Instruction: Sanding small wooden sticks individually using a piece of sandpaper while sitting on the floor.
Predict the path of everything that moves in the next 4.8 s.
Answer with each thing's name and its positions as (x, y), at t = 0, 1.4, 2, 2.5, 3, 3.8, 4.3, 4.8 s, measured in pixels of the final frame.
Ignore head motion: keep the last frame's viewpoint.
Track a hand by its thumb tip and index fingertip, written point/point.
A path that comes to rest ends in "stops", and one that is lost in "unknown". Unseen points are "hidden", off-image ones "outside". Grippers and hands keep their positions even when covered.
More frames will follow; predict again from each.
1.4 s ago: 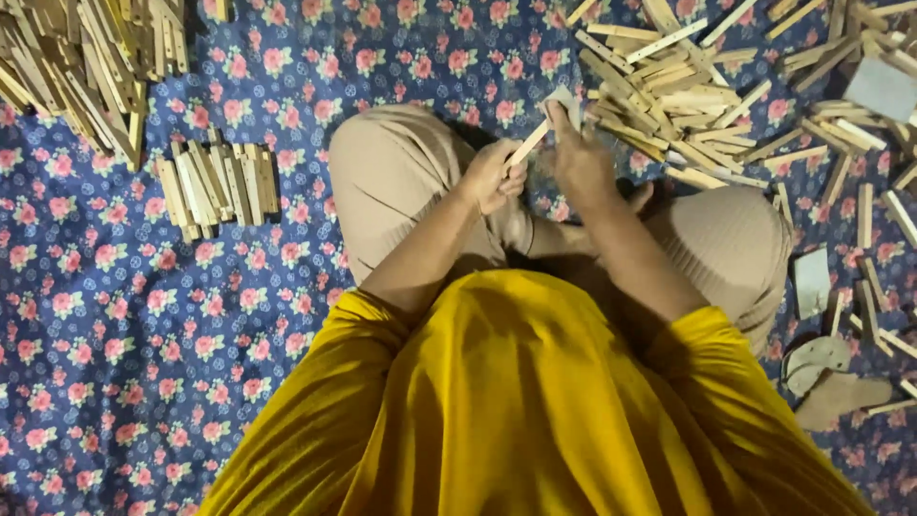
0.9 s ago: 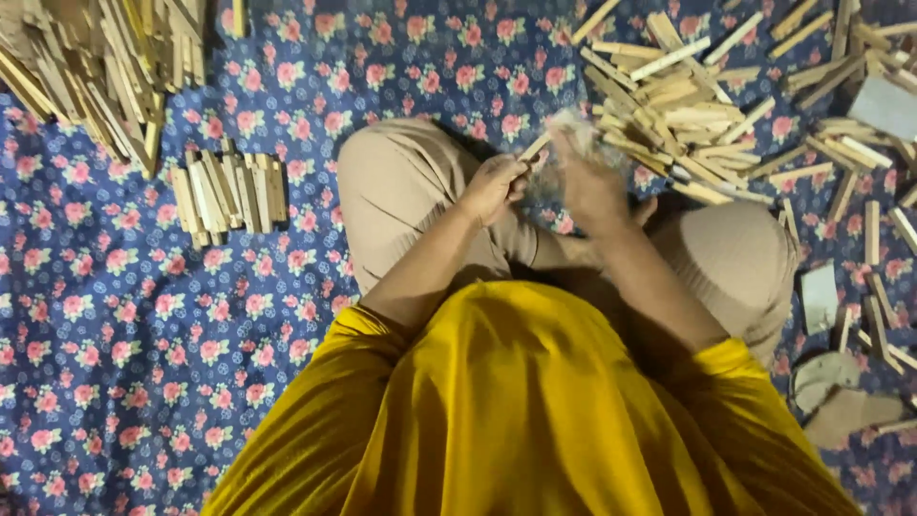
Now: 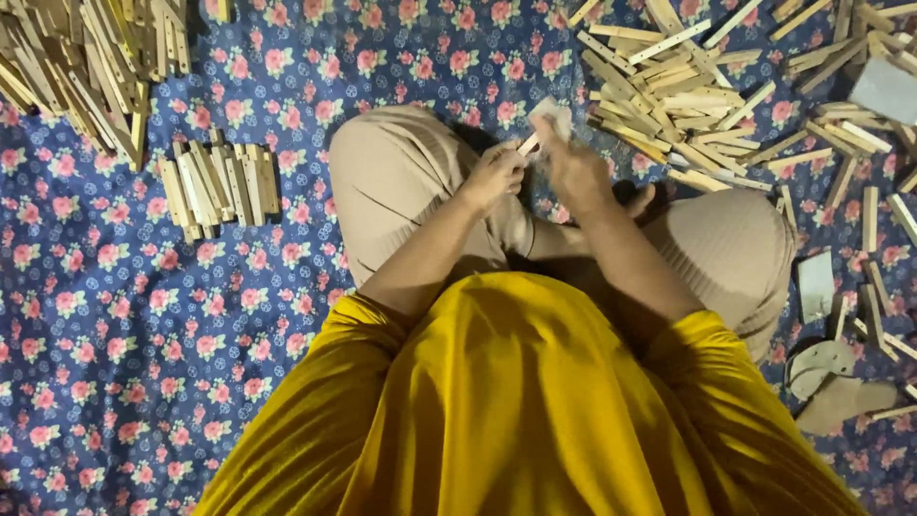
small folded sandpaper piece: (552, 118) (591, 105) (576, 98) (539, 124) (567, 111) (594, 130) (669, 154) (678, 165)
small pale wooden stick: (527, 145) (550, 137) (540, 138) (522, 154) (532, 142) (239, 155) hidden hidden
small yellowish wooden stick: (585, 9) (585, 9) (585, 9) (585, 9) (585, 9) (585, 9) (585, 9) (615, 10)
left hand: (525, 160)/(527, 153) (532, 160)/(537, 137) (528, 144)/(531, 157) (525, 151)/(534, 149) (522, 158)/(526, 137) (253, 178)/(229, 176) (385, 84)/(354, 50) (586, 46)/(576, 31)
right hand: (551, 146)/(536, 112) (582, 117)/(578, 99) (554, 132)/(551, 93) (536, 155)/(536, 112) (548, 142)/(545, 110) (583, 159)/(572, 128) (657, 166)/(652, 150) (652, 184)/(666, 178)

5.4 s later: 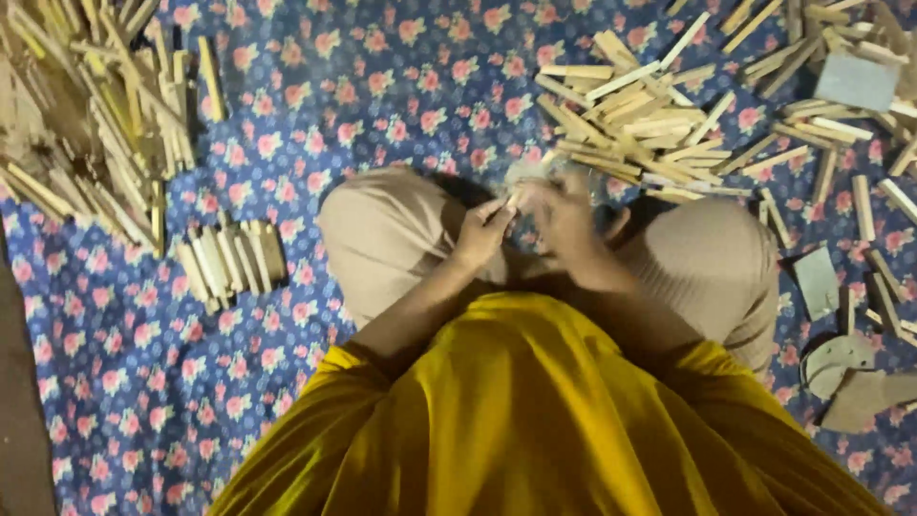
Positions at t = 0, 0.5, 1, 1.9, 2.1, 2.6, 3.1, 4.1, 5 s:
small folded sandpaper piece: (529, 173) (549, 152) (511, 184) (563, 151) (533, 158) (524, 168) (532, 158) (523, 160) (547, 156)
small yellowish wooden stick: (516, 198) (520, 195) (525, 182) (518, 193) (507, 187) (497, 192) (501, 188) (504, 198) (511, 191)
left hand: (516, 212)/(514, 205) (506, 214)/(507, 203) (506, 212)/(505, 204) (497, 204)/(503, 202) (494, 197)/(492, 202) (493, 199)/(486, 206) (493, 196)/(487, 205) (492, 196)/(501, 193) (498, 194)/(502, 210)
right hand: (532, 196)/(530, 182) (541, 177)/(540, 165) (517, 200)/(512, 191) (558, 165)/(556, 159) (527, 179)/(528, 164) (518, 186)/(515, 176) (524, 178)/(516, 165) (508, 180)/(506, 175) (529, 176)/(529, 172)

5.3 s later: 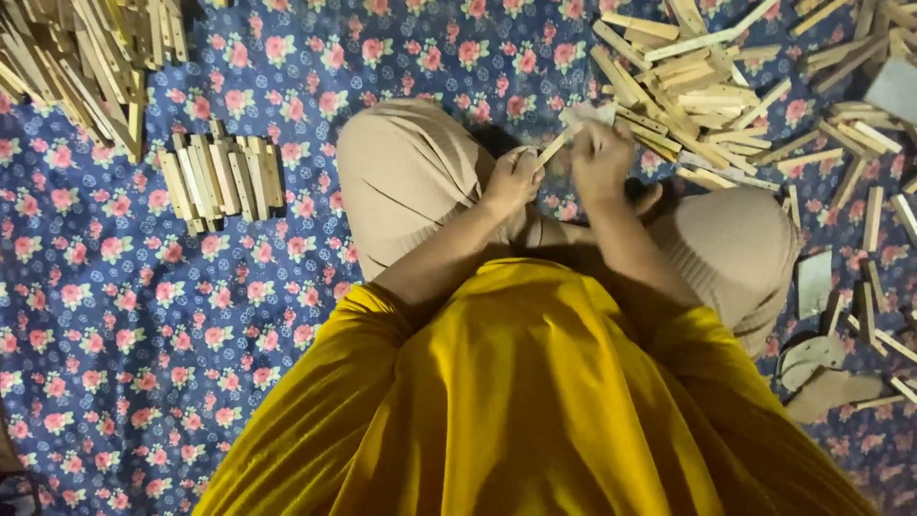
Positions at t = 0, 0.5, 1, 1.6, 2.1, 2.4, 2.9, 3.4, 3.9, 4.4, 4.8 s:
small folded sandpaper piece: (590, 116) (566, 143) (584, 113) (588, 124) (561, 114) (548, 123) (611, 92) (545, 140) (591, 118) (566, 120) (606, 99)
small yellowish wooden stick: (552, 149) (550, 129) (548, 150) (551, 142) (546, 144) (536, 151) (558, 130) (555, 145) (563, 146) (547, 154) (565, 146)
left hand: (538, 145)/(542, 171) (526, 143)/(540, 138) (529, 150)/(545, 139) (544, 134)/(548, 145) (543, 138)/(536, 158) (534, 142)/(530, 156) (539, 148)/(543, 157) (537, 165)/(544, 161) (552, 168)/(557, 157) (538, 163)/(538, 169) (547, 162)/(551, 175)
right hand: (572, 134)/(569, 137) (555, 155)/(552, 143) (565, 138)/(565, 129) (584, 138)/(587, 131) (560, 135)/(561, 127) (548, 148)/(550, 144) (597, 111)/(598, 100) (551, 158)/(541, 150) (592, 123)/(600, 122) (568, 147)/(561, 138) (588, 133)/(585, 128)

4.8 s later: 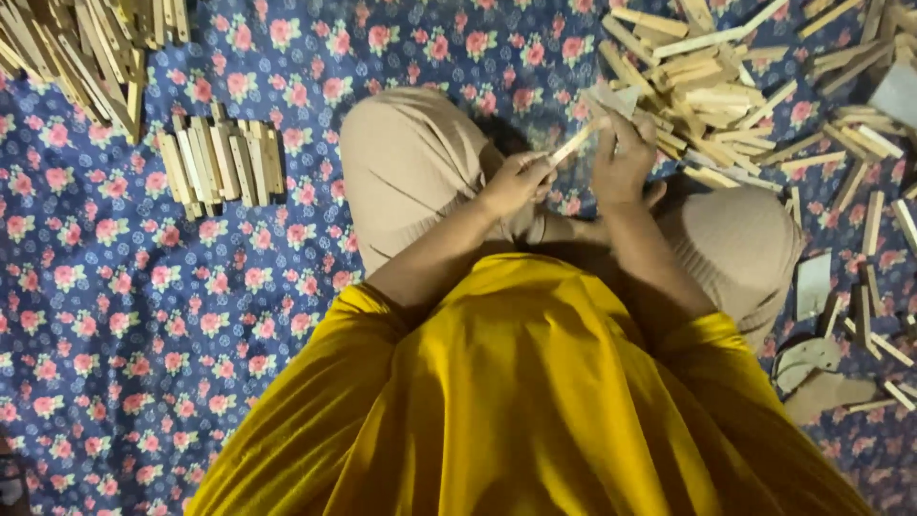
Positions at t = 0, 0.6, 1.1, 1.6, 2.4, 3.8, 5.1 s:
small folded sandpaper piece: (613, 99) (585, 109) (591, 118) (578, 103) (691, 134) (561, 126) hidden
small yellowish wooden stick: (570, 145) (552, 148) (552, 152) (300, 96) (292, 145) stops
small wooden stick with holes: hidden hidden hidden hidden hidden (576, 111) (557, 78)
left hand: (551, 159)/(555, 173) (551, 162)/(549, 143) (546, 161)/(551, 149) (301, 143)/(286, 125) (534, 87)/(533, 65) (541, 144)/(549, 152) (544, 92)/(554, 93)
right hand: (594, 133)/(591, 128) (576, 139)/(574, 136) (583, 134)/(580, 137) (576, 126)/(569, 129) (687, 155)/(700, 153) (567, 161)/(553, 122) (595, 85)/(586, 38)

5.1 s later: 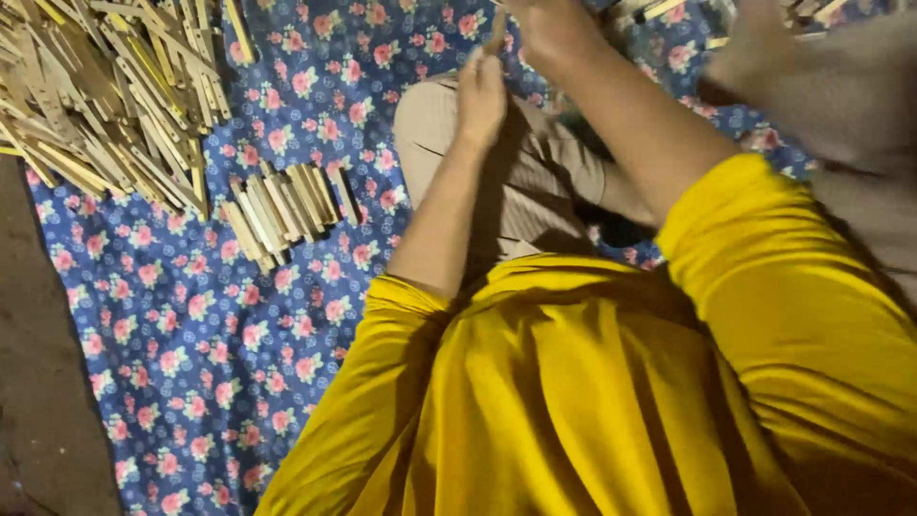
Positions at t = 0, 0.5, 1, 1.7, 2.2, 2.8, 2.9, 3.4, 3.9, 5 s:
small folded sandpaper piece: hidden (498, 0) outside outside outside outside outside outside outside outside
small wooden stick with holes: (496, 34) (480, 29) (539, 25) (569, 27) (564, 21) (547, 36) (559, 33) (553, 34) (543, 25) (545, 49)
left hand: (488, 54)/(501, 50) (479, 48)/(495, 47) (530, 41)/(547, 40) (555, 50)/(562, 45) (559, 18)/(552, 51) (539, 27)/(540, 49) (532, 33)/(545, 49) (550, 21)/(548, 51) (538, 24)/(541, 53) (537, 35)/(525, 63)
right hand: (531, 23)/outside (515, 40)/(487, 9) (569, 28)/outside (596, 11)/outside (588, 2)/outside (554, 2)/outside outside outside outside (554, 61)/outside

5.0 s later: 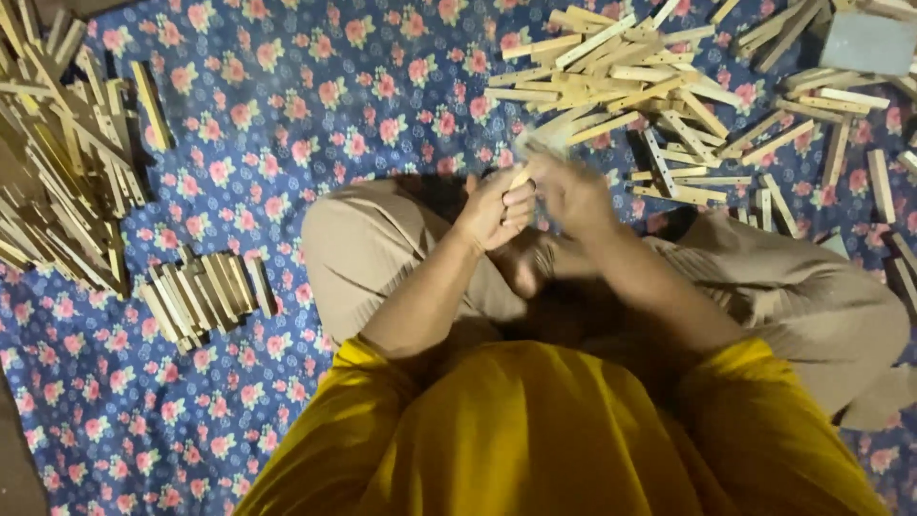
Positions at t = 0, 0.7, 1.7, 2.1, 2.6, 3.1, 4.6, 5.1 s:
small folded sandpaper piece: (545, 139) (519, 151) (583, 96) (551, 135) (575, 115) (593, 106) (559, 118) (563, 124)
small wooden stick with holes: (523, 175) (519, 142) (533, 164) (528, 157) (532, 158) (539, 144) (538, 150) (537, 162)
left hand: (515, 162)/(503, 186) (510, 142)/(506, 148) (524, 155)/(537, 143) (520, 159)/(535, 156) (483, 160)/(523, 168) (525, 162)/(533, 156) (532, 168)/(543, 169) (535, 179)/(534, 155)
right hand: (536, 227)/(528, 142) (517, 172)/(509, 159) (577, 118)/(578, 98) (539, 155)/(523, 124) (557, 142)/(542, 107) (564, 143)/(557, 100) (563, 139)/(544, 124) (561, 144)/(541, 131)

